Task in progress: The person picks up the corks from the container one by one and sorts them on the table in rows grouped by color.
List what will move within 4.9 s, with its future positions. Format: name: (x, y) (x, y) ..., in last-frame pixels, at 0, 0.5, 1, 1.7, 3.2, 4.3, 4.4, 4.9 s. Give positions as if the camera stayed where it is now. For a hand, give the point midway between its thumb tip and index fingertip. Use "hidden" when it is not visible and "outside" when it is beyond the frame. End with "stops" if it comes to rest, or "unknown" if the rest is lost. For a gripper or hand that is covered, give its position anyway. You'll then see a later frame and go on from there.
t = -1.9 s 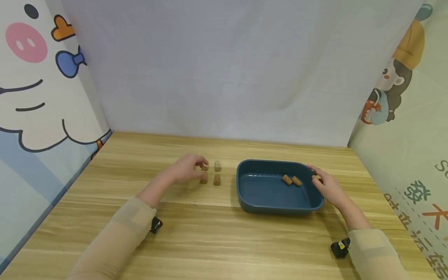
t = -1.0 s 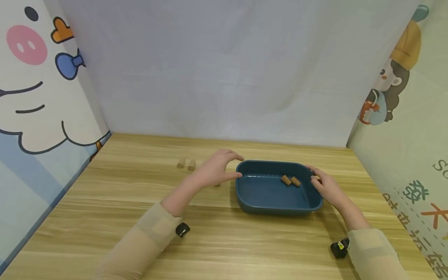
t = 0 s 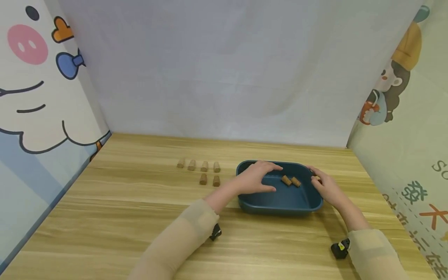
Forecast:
brown cork: (286, 180) (286, 180) (286, 180) (286, 181) (281, 183) (279, 179) (278, 175) (270, 166)
left hand: (273, 177) (279, 181) (281, 181) (280, 183) (275, 183) (273, 177) (272, 175) (266, 165)

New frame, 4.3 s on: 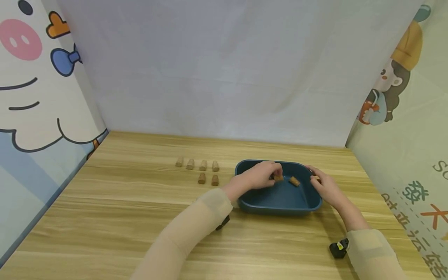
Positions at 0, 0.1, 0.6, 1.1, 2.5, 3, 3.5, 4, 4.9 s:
brown cork: (279, 179) (277, 175) (269, 166) (258, 159) (206, 155) (194, 166) (187, 173) stops
left hand: (272, 177) (272, 175) (265, 165) (256, 160) (208, 157) (195, 167) (188, 173) (189, 176) (190, 177)

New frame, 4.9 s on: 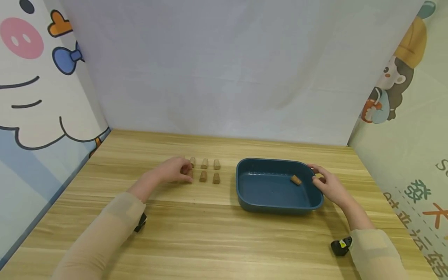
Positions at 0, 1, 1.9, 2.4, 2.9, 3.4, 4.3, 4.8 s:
left hand: (191, 176) (192, 164) (224, 164) (250, 166) (272, 172) (285, 179) (288, 183) (288, 183)

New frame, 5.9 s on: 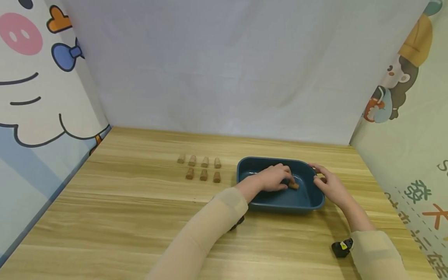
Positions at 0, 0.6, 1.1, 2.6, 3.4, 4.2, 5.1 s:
brown cork: (294, 186) (294, 188) (292, 185) (275, 157) (252, 152) (207, 151) (177, 162)
left hand: (285, 183) (285, 185) (284, 182) (273, 157) (251, 153) (207, 150) (178, 161)

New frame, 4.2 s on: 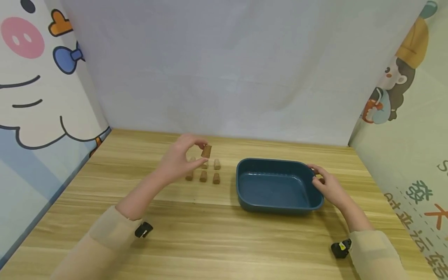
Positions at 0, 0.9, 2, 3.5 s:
brown cork: (206, 152) (177, 163) (178, 172) (174, 172)
left hand: (206, 151) (178, 163) (180, 170) (175, 169)

